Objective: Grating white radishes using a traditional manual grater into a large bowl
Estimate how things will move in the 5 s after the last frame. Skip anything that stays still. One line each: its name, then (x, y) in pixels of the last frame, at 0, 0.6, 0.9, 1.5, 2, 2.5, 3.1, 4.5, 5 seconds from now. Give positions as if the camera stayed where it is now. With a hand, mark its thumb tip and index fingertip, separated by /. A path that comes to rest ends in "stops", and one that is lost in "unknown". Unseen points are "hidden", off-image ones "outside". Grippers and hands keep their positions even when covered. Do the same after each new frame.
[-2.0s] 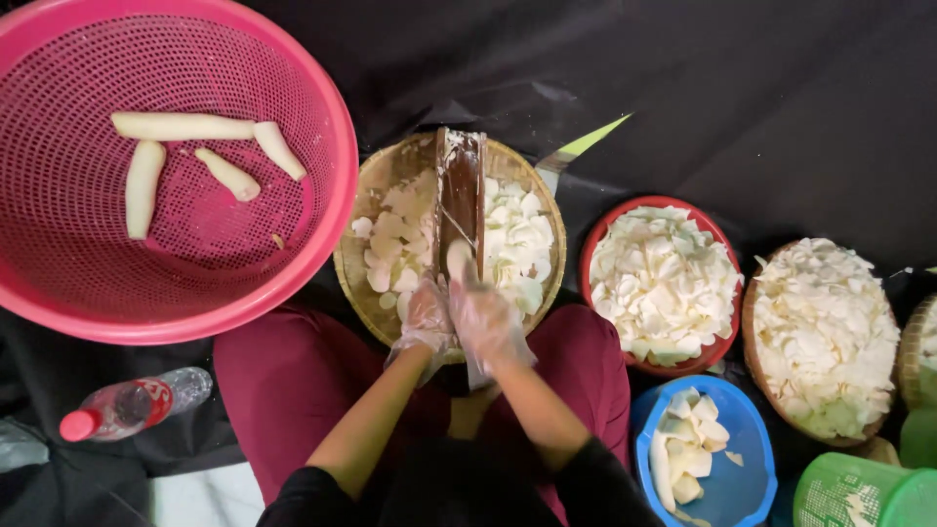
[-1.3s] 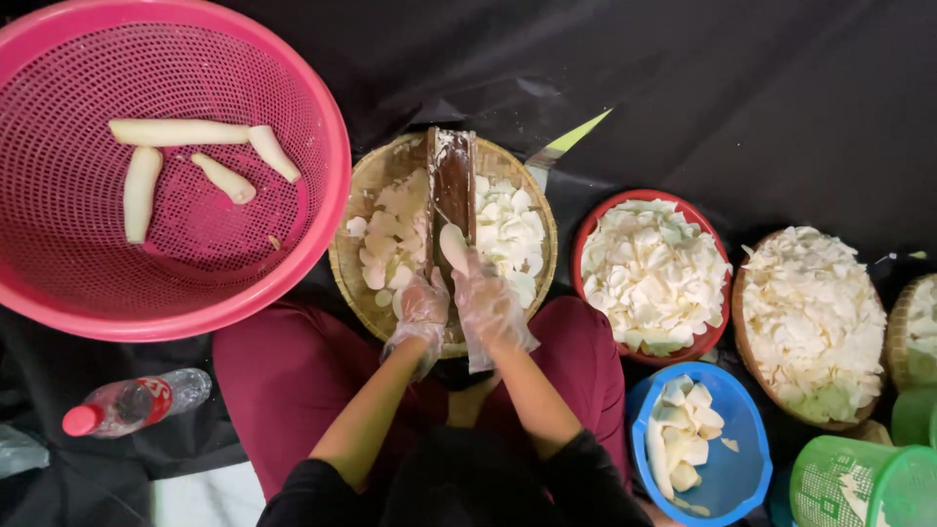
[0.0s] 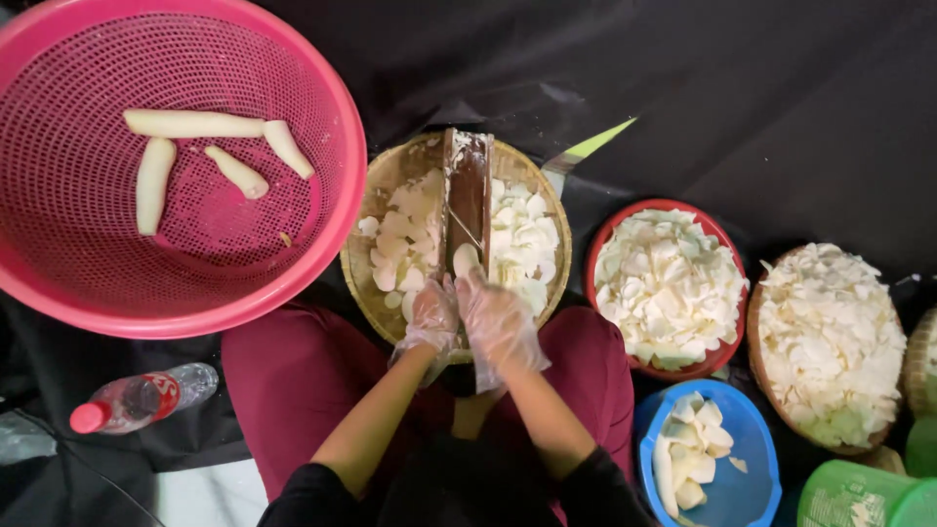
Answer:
peeled white radish piece: (467, 265) (465, 265) (474, 185) (471, 187) (465, 203) (468, 235) (468, 224) (470, 202) (475, 264)
right hand: (460, 279)/(472, 272) (456, 289)/(472, 284) (468, 199)/(494, 200) (470, 205)/(482, 206) (458, 207)/(470, 206) (456, 249)/(468, 246) (463, 239)/(473, 234) (467, 201)/(487, 208) (471, 271)/(487, 273)

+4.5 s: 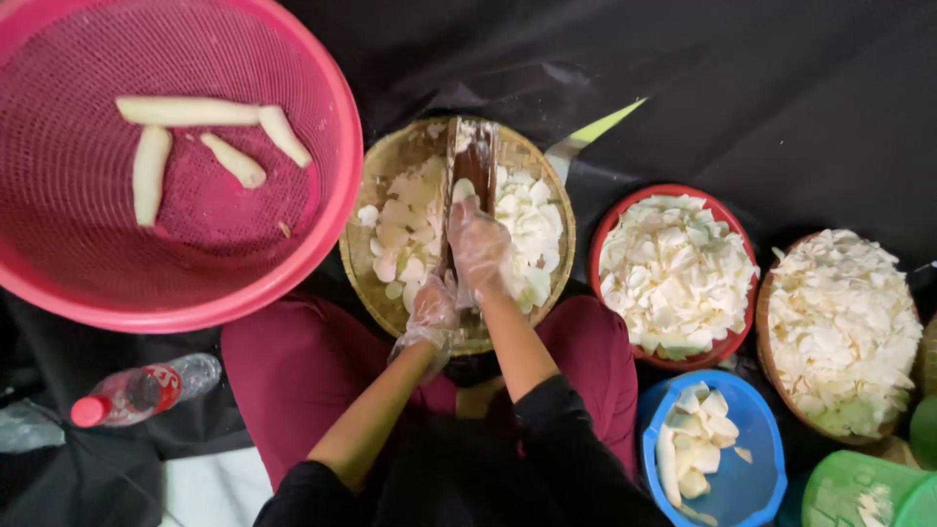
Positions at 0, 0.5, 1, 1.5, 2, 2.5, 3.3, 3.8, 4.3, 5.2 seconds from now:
wooden slicing grater: (470, 220) (472, 220) (468, 225) (498, 224) (472, 224) stops
peeled white radish piece: (464, 198) (468, 262) (473, 174) (511, 223) (473, 256) (465, 174) (460, 260) (466, 248) (464, 176) (461, 201)
left hand: (444, 267)/(445, 271) (453, 271)/(446, 288) (449, 272)/(441, 285) (496, 279)/(489, 296) (460, 274)/(448, 285) (454, 272)/(445, 287) (452, 267)/(442, 288) (452, 266)/(441, 286) (445, 268)/(437, 286) (445, 273)/(439, 286)
right hand: (460, 197)/(481, 204) (464, 270)/(481, 272) (489, 173)/(494, 187) (516, 226)/(520, 229) (472, 264)/(486, 265) (467, 185)/(474, 192) (456, 275)/(466, 286) (476, 251)/(481, 258) (479, 185)/(475, 186) (454, 206)/(465, 213)

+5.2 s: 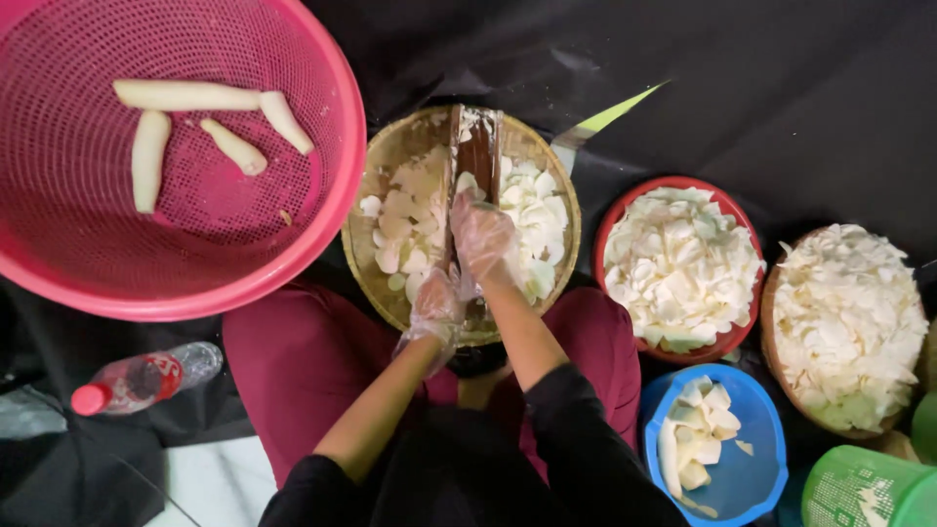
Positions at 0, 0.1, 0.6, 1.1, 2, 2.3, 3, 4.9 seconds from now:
peeled white radish piece: (466, 190) (466, 190) (463, 181) (472, 247) (457, 207) (453, 213) (456, 182) (455, 176)
left hand: (449, 263)/(443, 276) (451, 258)/(445, 269) (452, 263)/(445, 275) (456, 257)/(448, 280) (388, 279)/(382, 293) (397, 262)/(389, 273) (453, 248)/(446, 248) (434, 237)/(416, 252)
right hand: (458, 196)/(469, 203) (459, 201)/(471, 210) (468, 194)/(461, 197) (474, 248)/(493, 250) (463, 219)/(467, 224) (470, 226)/(485, 230) (453, 178)/(459, 192) (453, 185)/(465, 201)

